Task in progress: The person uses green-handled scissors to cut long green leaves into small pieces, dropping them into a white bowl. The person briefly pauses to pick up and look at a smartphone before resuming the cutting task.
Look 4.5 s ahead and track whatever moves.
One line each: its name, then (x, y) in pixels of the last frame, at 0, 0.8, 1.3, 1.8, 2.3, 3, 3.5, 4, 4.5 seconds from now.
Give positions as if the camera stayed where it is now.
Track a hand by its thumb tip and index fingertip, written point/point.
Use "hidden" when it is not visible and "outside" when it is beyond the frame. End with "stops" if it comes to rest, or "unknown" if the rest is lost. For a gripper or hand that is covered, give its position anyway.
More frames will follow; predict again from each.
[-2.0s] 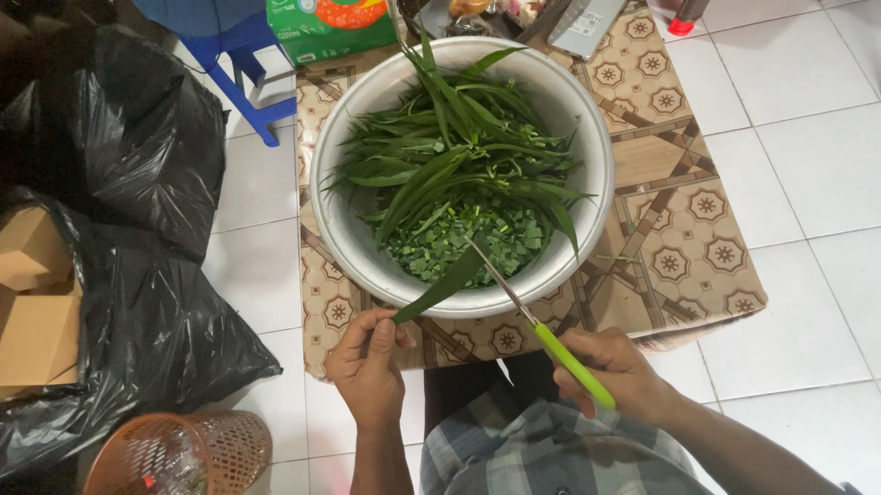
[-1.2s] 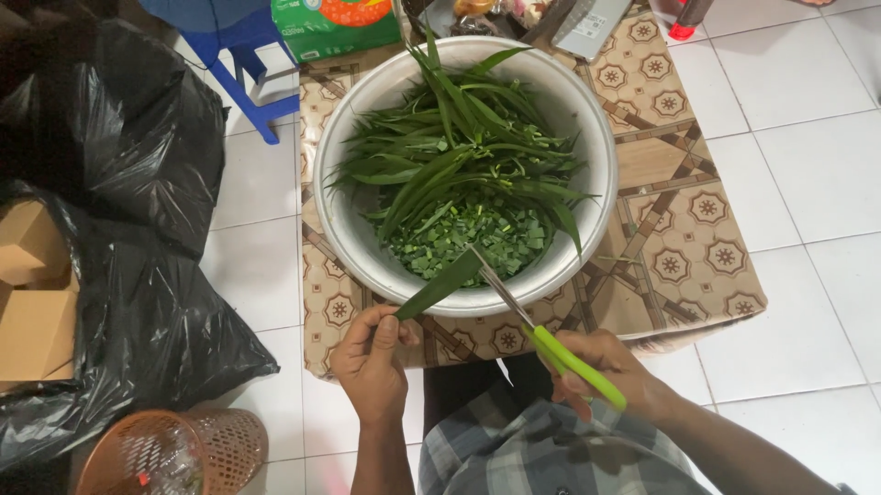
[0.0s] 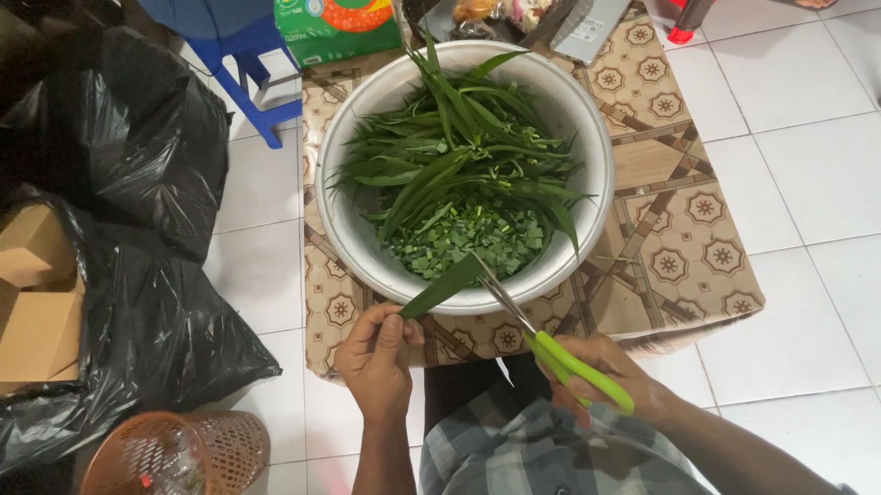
green-handled scissors: (537, 336) (543, 328) (540, 334) (531, 327) (524, 274) (505, 168) stops
silver smartphone: (589, 26) (589, 26) (589, 26) (589, 26) (589, 26) (589, 26) outside (635, 1) (636, 7)
partly cut green leaf: (443, 287) (440, 287) (445, 285) (446, 288) (434, 281) (442, 245) (427, 287) (418, 314) (401, 299)
left hand: (394, 320)/(398, 309) (398, 315)/(402, 307) (404, 313)/(408, 305) (409, 313)/(415, 305) (403, 303)/(409, 298) (420, 276)/(423, 271) unknown
right hand: (571, 388)/(540, 384) (566, 376)/(546, 378) (566, 386)/(555, 387) (557, 379)/(553, 385) (542, 313)/(540, 312) (581, 119)/(576, 115) (586, 33)/outside (633, 21)/(637, 21) (679, 17)/(645, 6)

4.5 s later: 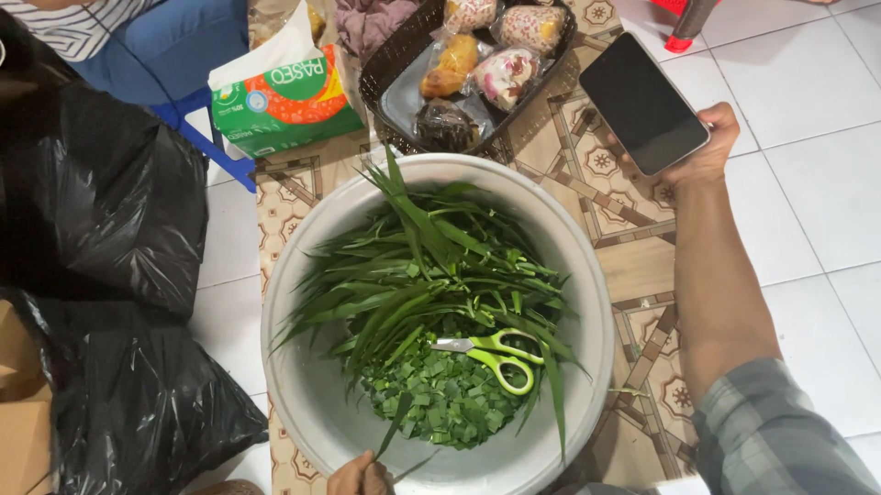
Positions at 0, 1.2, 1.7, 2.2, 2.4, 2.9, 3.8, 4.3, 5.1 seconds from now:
silver smartphone: (644, 104) (626, 121) (650, 106) (647, 120) (646, 124) (637, 124) (589, 108) (582, 117) (582, 117)
partly cut green leaf: (394, 424) (395, 422) (390, 415) (390, 413) (391, 414) (392, 414) (395, 419) (373, 399) (368, 415)
left hand: (371, 469)/(371, 456) (370, 465)/(369, 453) (365, 456)/(366, 447) (364, 453)/(366, 443) (363, 454)/(366, 445) (368, 457)/(370, 445) (370, 456)/(371, 451) (346, 450)/(351, 431) (331, 457)/(338, 447)
right hand: (697, 116)/(654, 96) (656, 106)/(638, 122) (706, 105)/(631, 93) (690, 110)/(622, 104) (691, 117)/(627, 106) (677, 112)/(613, 114) (562, 133)/(584, 124) (517, 302)/(509, 308) (506, 349)/(513, 343)

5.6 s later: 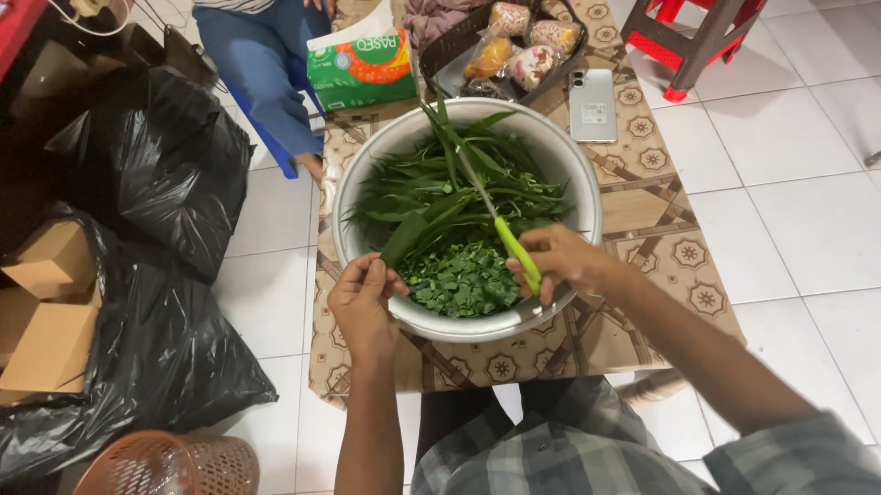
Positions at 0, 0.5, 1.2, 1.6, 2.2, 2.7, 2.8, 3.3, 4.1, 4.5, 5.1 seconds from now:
green-handled scissors: (498, 223) (486, 270) (490, 268) (488, 275) (490, 275) (484, 275) (487, 273) (482, 279) stops
partly cut green leaf: (402, 239) (410, 231) (426, 236) (428, 239) (430, 240) (435, 239) (433, 239) (438, 243) (439, 251) (440, 254) (443, 257)
left hand: (376, 259)/(380, 259) (385, 251)/(391, 249) (402, 255)/(411, 252) (406, 256)/(415, 254) (407, 257)/(418, 255) (415, 255)/(424, 253) (413, 254)/(421, 251) (422, 253)/(431, 250) (422, 262)/(425, 257) (425, 260)/(427, 252) (430, 260)/(432, 253)
right hand: (510, 265)/(514, 271) (502, 303)/(509, 315) (503, 306)/(517, 319) (502, 307)/(508, 325) (506, 304)/(507, 324) (502, 312)/(515, 327) (502, 308)/(514, 328) (499, 311)/(509, 331) (501, 315)/(505, 339) stops

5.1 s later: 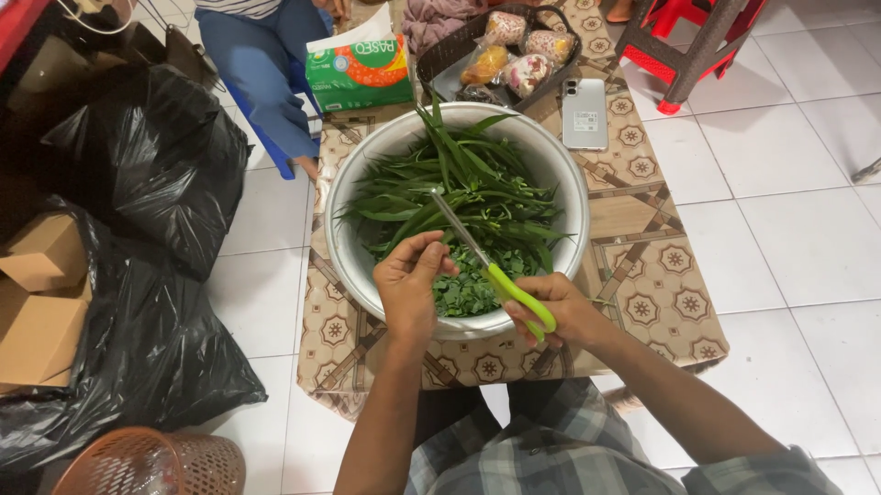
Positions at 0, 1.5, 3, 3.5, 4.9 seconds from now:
green-handled scissors: (490, 267) (484, 273) (528, 255) (560, 244) (554, 266)
long pointed green leaf: hidden hidden hidden (535, 244) (427, 193)
left hand: (438, 242)/(440, 236) (440, 232)/(431, 230) (455, 234)/(451, 228) (520, 256)/(545, 238) (420, 186)/(419, 183)
right hand: (504, 306)/(516, 322) (490, 310)/(499, 326) (541, 286)/(538, 301) (580, 282)/(566, 297) (578, 299)/(564, 321)

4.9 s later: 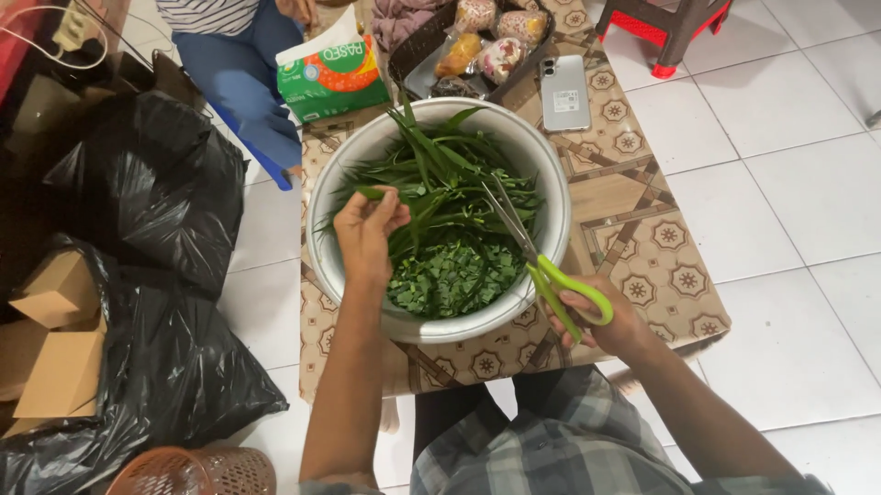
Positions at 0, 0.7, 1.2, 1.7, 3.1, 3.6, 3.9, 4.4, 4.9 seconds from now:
green-handled scissors: (535, 260) (531, 224) (496, 221) (452, 232) (478, 287) stops
long pointed green leaf: (399, 199) (381, 227) (398, 257) (427, 261) (366, 284) (371, 286) stops
left hand: (390, 193)/(391, 190) (377, 235)/(362, 242) (391, 262)/(387, 239) (443, 270)/(442, 258) (358, 291)/(351, 288) (367, 290)/(361, 288) stops
right hand: (561, 292)/(551, 314) (525, 279)/(515, 274) (481, 277)/(472, 257) (442, 290)/(451, 273) (490, 327)/(497, 343) (501, 325)/(491, 344) (499, 333)/(488, 347) (496, 320)/(489, 344) (498, 322)/(492, 348)

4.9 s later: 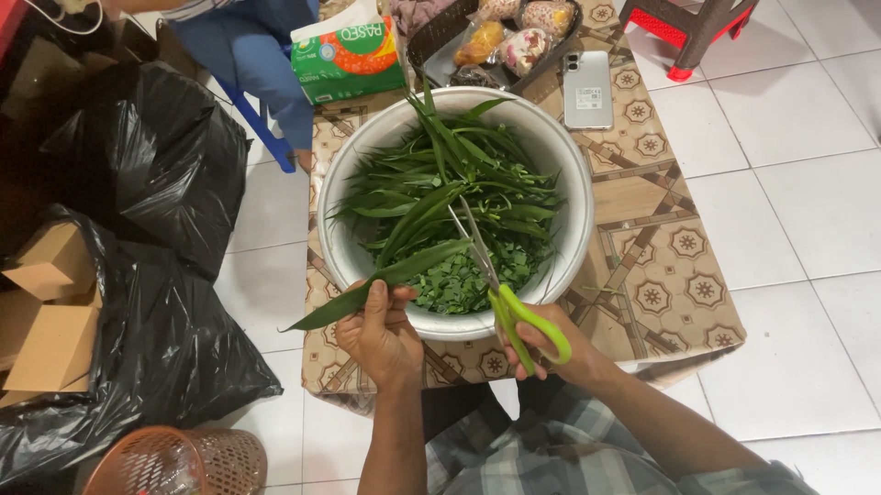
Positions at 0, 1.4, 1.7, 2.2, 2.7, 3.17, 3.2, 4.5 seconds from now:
right hand: (513, 321)/(503, 347) (524, 333)/(509, 351) (519, 325)/(509, 350) (511, 330)/(515, 348) (523, 343)/(509, 359) (514, 330)/(509, 349) (514, 331)/(509, 349) (511, 342)/(506, 351)

